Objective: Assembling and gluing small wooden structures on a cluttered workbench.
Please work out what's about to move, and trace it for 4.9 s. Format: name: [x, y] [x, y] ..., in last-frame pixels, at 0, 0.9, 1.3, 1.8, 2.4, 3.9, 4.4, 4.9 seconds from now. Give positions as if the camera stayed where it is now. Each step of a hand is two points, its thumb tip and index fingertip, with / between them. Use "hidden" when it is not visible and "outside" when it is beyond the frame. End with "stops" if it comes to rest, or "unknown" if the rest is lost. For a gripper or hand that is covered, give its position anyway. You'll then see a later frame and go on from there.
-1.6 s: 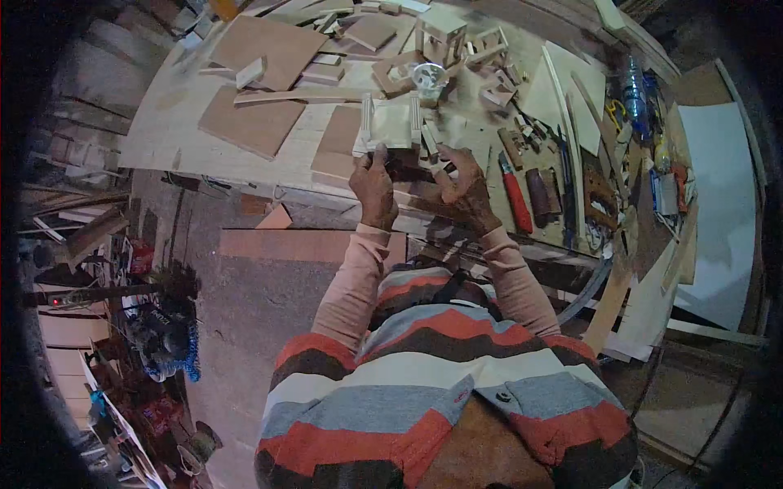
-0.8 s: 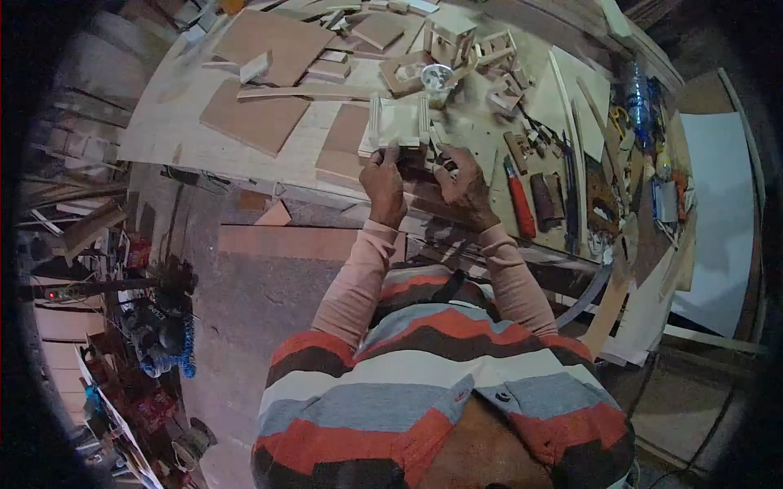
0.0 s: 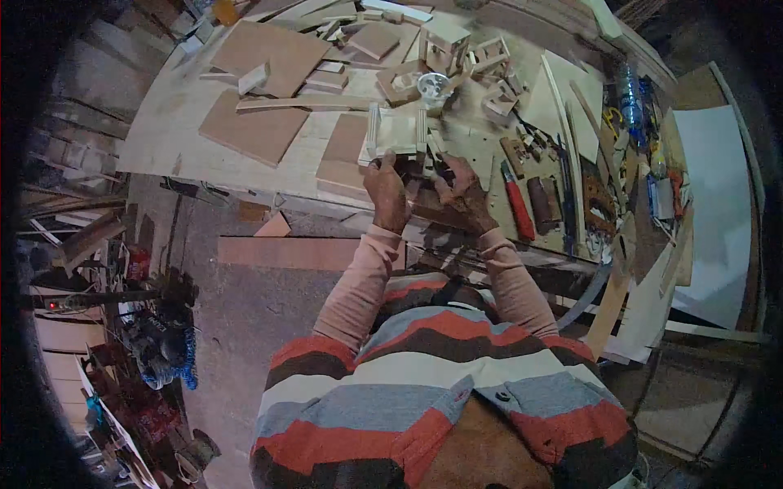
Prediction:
flat wooden glue stick: hidden hidden [451, 81] [449, 80] [469, 74] [521, 143] [518, 141] [540, 143]
small wooden trim strip: [404, 152] [405, 156] [406, 166] [413, 174] [477, 136] [472, 102] [479, 102] [486, 106]
left hand: [392, 151]/[398, 149] [388, 154]/[395, 153] [388, 159]/[398, 156] [399, 162]/[403, 160] [481, 140]/[470, 131] [452, 101]/[467, 107] [462, 100]/[472, 111] [466, 101]/[477, 112]
right hand: [438, 177]/[442, 154] [456, 112]/[471, 96] [440, 86]/[457, 80] [445, 83]/[454, 78] [484, 62]/[485, 59] [539, 183]/[542, 170] [538, 185]/[541, 163] [551, 183]/[561, 162]

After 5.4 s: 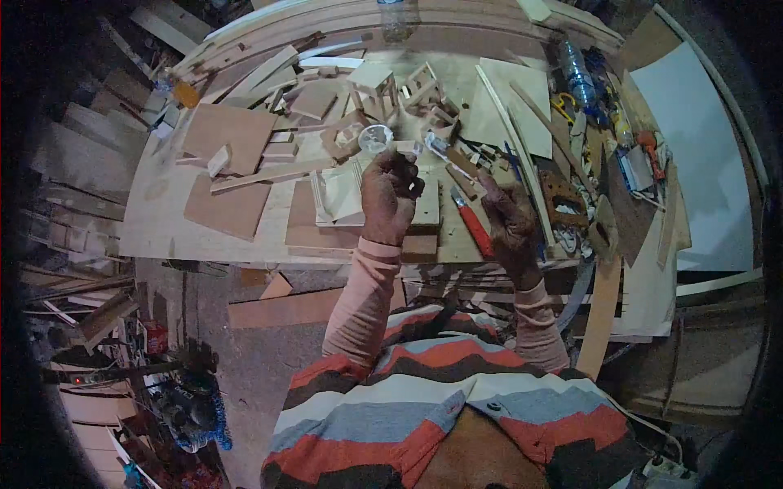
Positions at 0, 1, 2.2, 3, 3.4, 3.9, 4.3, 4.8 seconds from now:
flat wooden glue stick: [460, 161] [465, 165] [475, 155] [469, 151] [466, 161] [449, 158] [441, 162] [447, 167]
small wooden trim strip: [407, 148] [413, 148] [424, 145] [426, 148] [416, 146] [408, 149] [404, 150] [392, 151]
left hand: [391, 151]/[397, 157] [396, 150]/[409, 155] [430, 157]/[423, 143] [426, 162]/[420, 154] [412, 161]/[407, 150] [405, 161]/[403, 149] [400, 164]/[398, 153] [390, 171]/[386, 158]
right hand: [486, 208]/[484, 176] [494, 202]/[488, 178] [507, 199]/[507, 189] [498, 186]/[490, 162] [499, 201]/[490, 180] [486, 190]/[475, 169] [483, 199]/[472, 179] [482, 198]/[474, 179]

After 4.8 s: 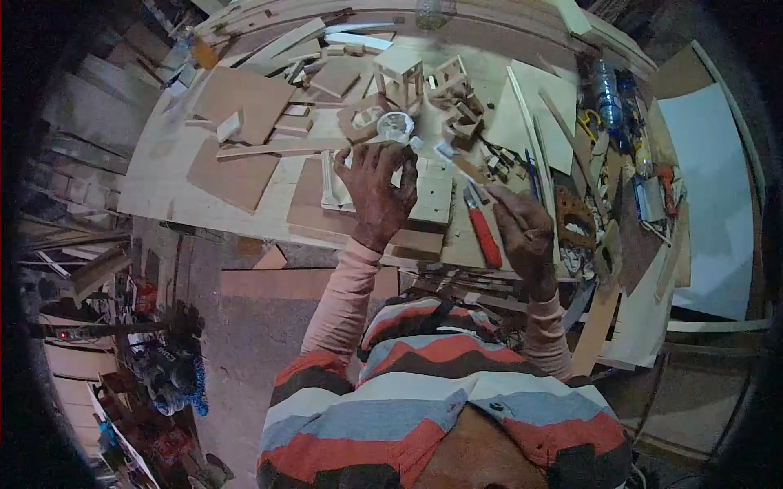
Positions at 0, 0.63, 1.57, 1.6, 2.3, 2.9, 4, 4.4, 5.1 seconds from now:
flat wooden glue stick: [467, 170] [423, 115] hidden hidden hidden hidden hidden hidden hidden
small wooden trim strip: [414, 144] [361, 200] [364, 202] [364, 203] [350, 197] [351, 195] [359, 187] stops
left hand: [407, 164]/[406, 150] [358, 204]/[357, 197] [354, 200]/[356, 197] [353, 199]/[355, 196] [340, 214]/[318, 205] [340, 200]/[320, 181] [342, 197]/[340, 184] stops
right hand: [499, 207]/[494, 186] [438, 113]/[435, 106] [377, 210]/[372, 181] [375, 216]/[371, 187] [368, 196]/[367, 185] [371, 192]/[367, 182] [379, 196]/[378, 171] [377, 192]/[374, 175] [375, 191]/[373, 177]

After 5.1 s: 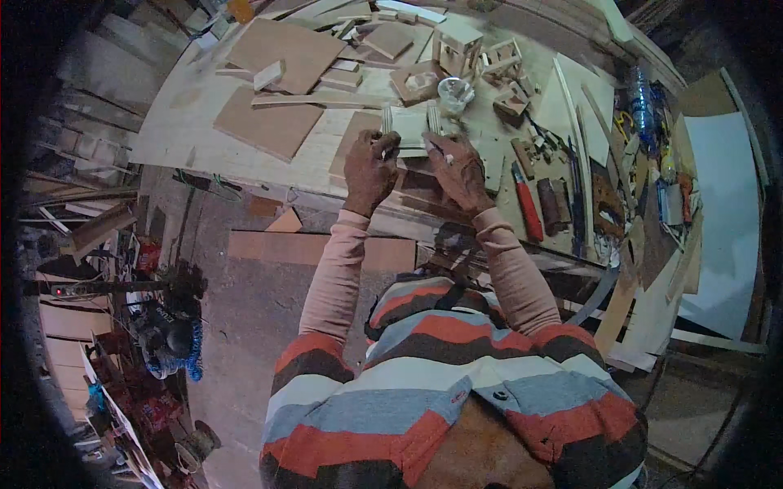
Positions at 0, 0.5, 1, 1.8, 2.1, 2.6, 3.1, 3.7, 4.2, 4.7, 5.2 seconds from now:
right hand: [431, 150]/[428, 137] [438, 153]/[446, 132] [434, 156]/[439, 138] [438, 145]/[442, 132] [434, 156]/[434, 132] stops

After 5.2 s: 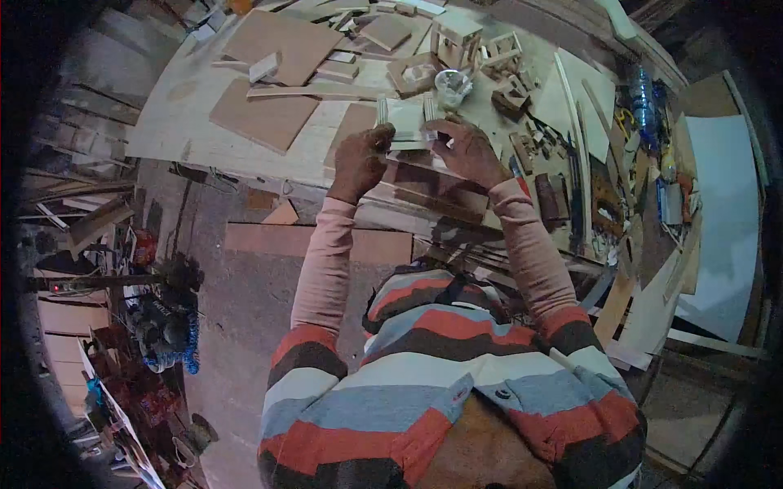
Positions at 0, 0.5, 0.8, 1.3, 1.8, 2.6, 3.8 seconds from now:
left hand: [377, 150]/[389, 132] [381, 151]/[377, 114] [384, 151]/[365, 117] [387, 148]/[368, 122] [382, 139]/[368, 120] [385, 135]/[366, 121] [396, 148]/[403, 132]
right hand: [434, 144]/[428, 127] [430, 145]/[428, 127] [434, 146]/[434, 116] [423, 142]/[411, 114] [421, 141]/[407, 111] [417, 140]/[408, 115] [420, 145]/[412, 107]

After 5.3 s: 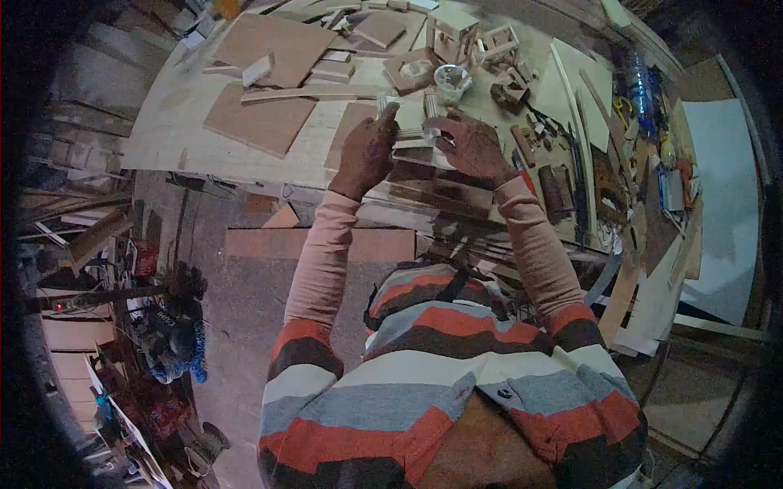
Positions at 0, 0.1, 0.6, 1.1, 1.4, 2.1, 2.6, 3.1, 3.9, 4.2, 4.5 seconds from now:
left hand: [387, 144]/[395, 108] [385, 142]/[392, 107] [390, 137]/[389, 114] [391, 136]/[387, 119] [389, 137]/[387, 116] [387, 142]/[393, 108] [385, 148]/[373, 125] [384, 134]/[367, 121] [386, 131]/[380, 112] stops
right hand: [439, 142]/[430, 122] [440, 142]/[431, 124] [437, 141]/[428, 126] [438, 140]/[429, 123] [436, 140]/[430, 126] [438, 145]/[433, 117] [442, 144]/[443, 111] [424, 141]/[411, 125] [425, 139]/[414, 104] [419, 140]/[412, 104] [436, 141]/[440, 109]

